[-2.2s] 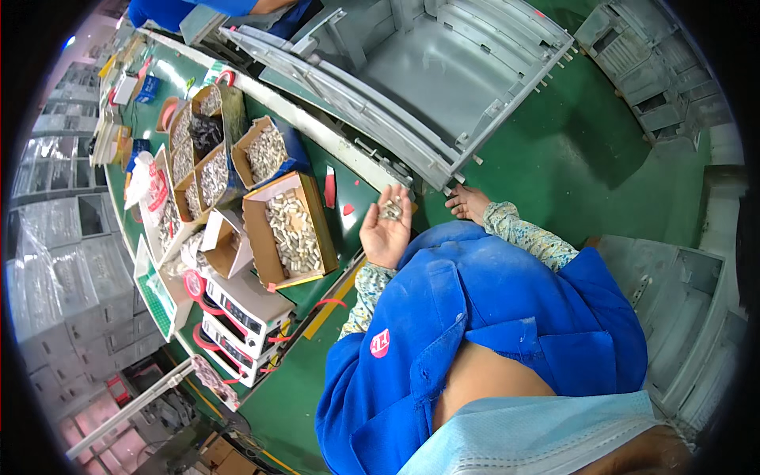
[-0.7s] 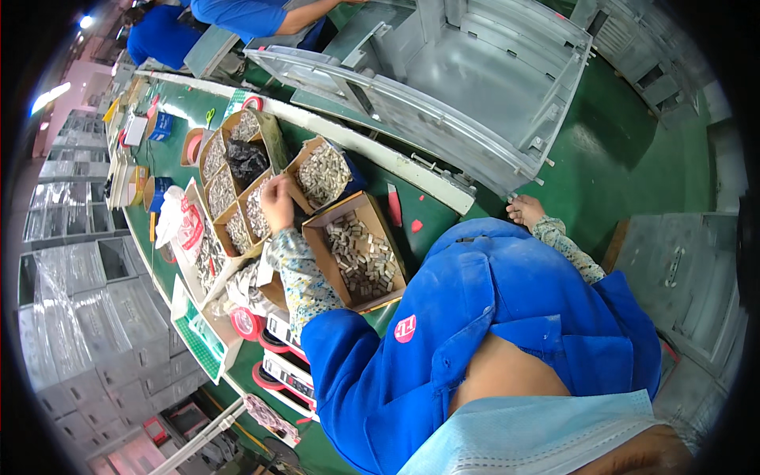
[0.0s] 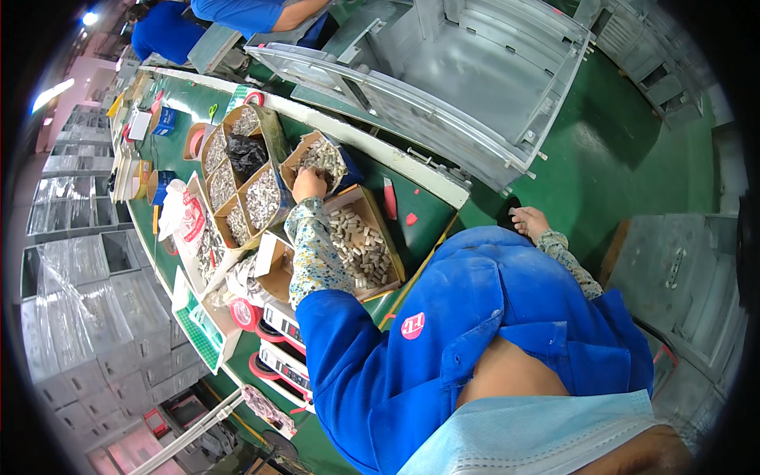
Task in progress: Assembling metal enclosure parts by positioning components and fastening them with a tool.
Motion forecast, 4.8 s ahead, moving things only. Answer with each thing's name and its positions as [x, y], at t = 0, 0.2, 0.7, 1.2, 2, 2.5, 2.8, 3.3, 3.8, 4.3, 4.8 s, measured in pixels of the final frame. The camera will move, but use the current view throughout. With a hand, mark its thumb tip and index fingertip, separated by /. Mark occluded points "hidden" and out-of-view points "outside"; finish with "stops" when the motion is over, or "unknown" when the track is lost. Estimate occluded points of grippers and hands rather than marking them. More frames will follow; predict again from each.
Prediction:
handful of small masking plugs: [311, 178] [305, 175] hidden hidden [479, 197] [482, 214] [489, 215] [490, 217] [493, 217] [464, 205] hidden
small whitish masking plug: hidden hidden hidden hidden [493, 203] [529, 156] [523, 158] [519, 157] [516, 155] [522, 158] [523, 156]
left hand: [319, 175]/[317, 172] [313, 166]/[310, 166] [231, 203]/[230, 203] [223, 190]/[223, 189] [492, 190]/[487, 188] [487, 199]/[484, 199] [492, 200]/[491, 198] [493, 203]/[492, 200] [497, 204]/[496, 204] [465, 188]/[466, 186] [304, 162]/[301, 164]
right hand: [518, 209]/[514, 212] [517, 206]/[513, 209] [507, 196]/[505, 198] [508, 207]/[507, 208] [496, 221]/[496, 210] [536, 168]/[536, 168] [535, 175]/[535, 175] [522, 164]/[527, 167] [520, 162]/[524, 167] [525, 165]/[532, 164] [527, 162]/[531, 164]

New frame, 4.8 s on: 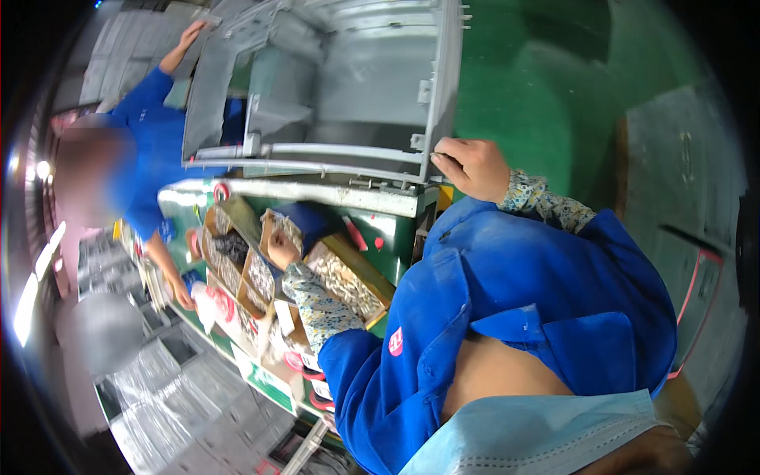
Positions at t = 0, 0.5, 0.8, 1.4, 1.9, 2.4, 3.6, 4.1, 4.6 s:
handful of small masking plugs: hidden hidden hidden [301, 225] [354, 221] [379, 227] [426, 227] [424, 227] [291, 242]
small whitish masking plug: [432, 156] [439, 149] [440, 152] [436, 149] [440, 152] [435, 151] [445, 150] [437, 150] [450, 145]
left hand: [279, 229]/[279, 230] [284, 218]/[282, 220] [273, 219]/[273, 221] [285, 215]/[285, 209] [344, 208]/[346, 200] [371, 208]/[372, 201] [426, 207]/[428, 201] [422, 207]/[425, 200] [294, 229]/[294, 226]
right hand: [439, 160]/[445, 158] [441, 156]/[450, 160] [441, 160]/[450, 161] [444, 157]/[440, 152] [443, 155]/[446, 151] [437, 154]/[444, 155] [452, 159]/[450, 152] [443, 150]/[451, 156] [454, 143]/[452, 153]

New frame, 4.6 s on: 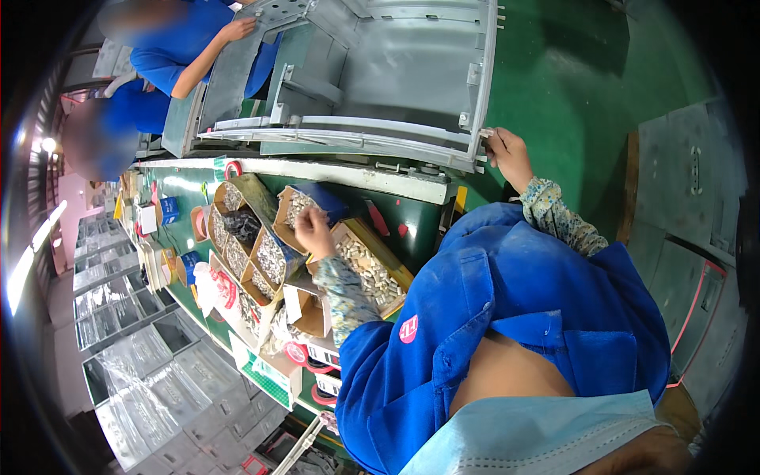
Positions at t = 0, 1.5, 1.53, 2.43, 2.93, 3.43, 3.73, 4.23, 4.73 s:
handful of small masking plugs: [309, 222] [450, 205] [450, 205] [447, 209] [445, 209] [428, 211] [342, 219] hidden hidden
small whitish masking plug: hidden [477, 175] [479, 168] [474, 158] [477, 158] [495, 154] [507, 150] [514, 147] [514, 147]
left hand: [313, 209]/[312, 206] [452, 186]/[456, 180] [452, 187]/[456, 180] [451, 192]/[455, 187] [448, 194]/[452, 189] [434, 200]/[438, 194] [343, 205]/[346, 198] [252, 266]/[251, 269] [267, 269]/[267, 271]
right hand: [488, 132]/[484, 143] [481, 181]/[484, 177] [481, 178]/[484, 174] [478, 163]/[481, 166] [482, 159]/[483, 164] [492, 157]/[489, 160] [514, 149]/[502, 159] [511, 186]/[505, 197] [510, 205]/[506, 215]

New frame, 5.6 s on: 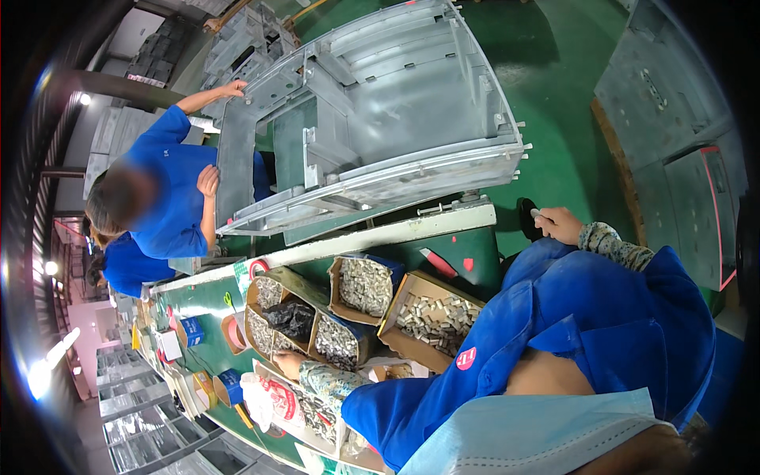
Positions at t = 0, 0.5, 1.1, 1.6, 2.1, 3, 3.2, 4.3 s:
handful of small masking plugs: hidden hidden hidden [265, 361] [401, 286] [577, 131] [567, 111] hidden
left hand: [276, 350]/[279, 357] [257, 362]/[262, 360] [257, 365]/[263, 357] [242, 362]/[249, 361] [375, 268]/[395, 275] [563, 114]/[579, 132] [554, 95]/[570, 113] [465, 116]/[488, 116]
right hand: [538, 219]/[542, 228] [540, 220]/[546, 228] [541, 219]/[544, 228] [538, 221]/[543, 227] [535, 213]/[540, 220] [571, 140]/[571, 144] [566, 134]/[566, 138] [465, 83]/[461, 86]

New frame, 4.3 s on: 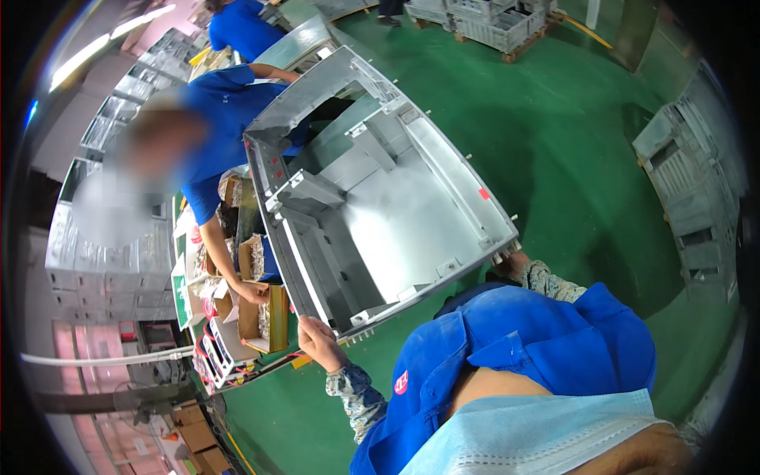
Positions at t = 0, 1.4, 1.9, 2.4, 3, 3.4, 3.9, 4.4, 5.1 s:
large gray metal enclosure: [380, 202] [380, 202] [380, 202] [380, 202] [380, 196] [392, 191] [366, 210] [327, 249] [325, 248]
left hand: [300, 325]/[320, 337] [327, 302]/[335, 315] [326, 301]/[335, 313] [329, 297]/[336, 311] [369, 292]/[375, 310] [373, 301]/[381, 317] [332, 334]/[352, 340] [320, 342]/[340, 346] [318, 350]/[337, 351]
right hand: [495, 256]/[491, 252] [485, 230]/[476, 239] [493, 223]/[485, 231] [503, 199]/[497, 207] [511, 163]/[507, 170] [535, 158]/[531, 163] [546, 159]/[541, 162] [444, 237]/[419, 166] [476, 183]/[371, 160]

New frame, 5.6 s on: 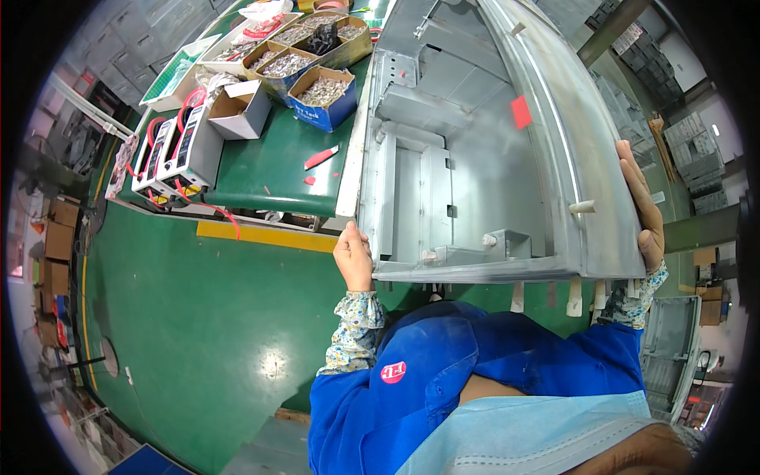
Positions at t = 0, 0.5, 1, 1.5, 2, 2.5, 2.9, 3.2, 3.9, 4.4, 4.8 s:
large gray metal enclosure: [499, 148] [479, 144] [506, 145] [498, 151] [502, 163] [504, 149] stops
handful of small masking plugs: hidden hidden hidden hidden hidden [416, 330] [521, 320] [556, 303] [558, 206] [567, 186] [554, 196]
small whitish masking plug: hidden hidden hidden hidden hidden hidden hidden [574, 291] [584, 215] [590, 178] [571, 180]
left hand: [349, 222]/[365, 240] [345, 224]/[363, 239] [368, 229]/[387, 242] [364, 228]/[385, 240] [346, 241]/[366, 254] [414, 314]/[420, 334] [533, 306]/[517, 325] [566, 277]/[557, 306] [555, 188]/[565, 195] [561, 172]/[567, 173] [545, 181]/[550, 178]
right hand: [612, 237]/[609, 173] [650, 239]/[625, 156] [654, 214]/[621, 147] [652, 214]/[617, 147] [639, 206]/[608, 147] [646, 279]/[649, 268] [535, 323]/[542, 308] [575, 297]/[576, 293] [587, 218]/[586, 215] [592, 178]/[590, 177] [573, 178]/[570, 176]

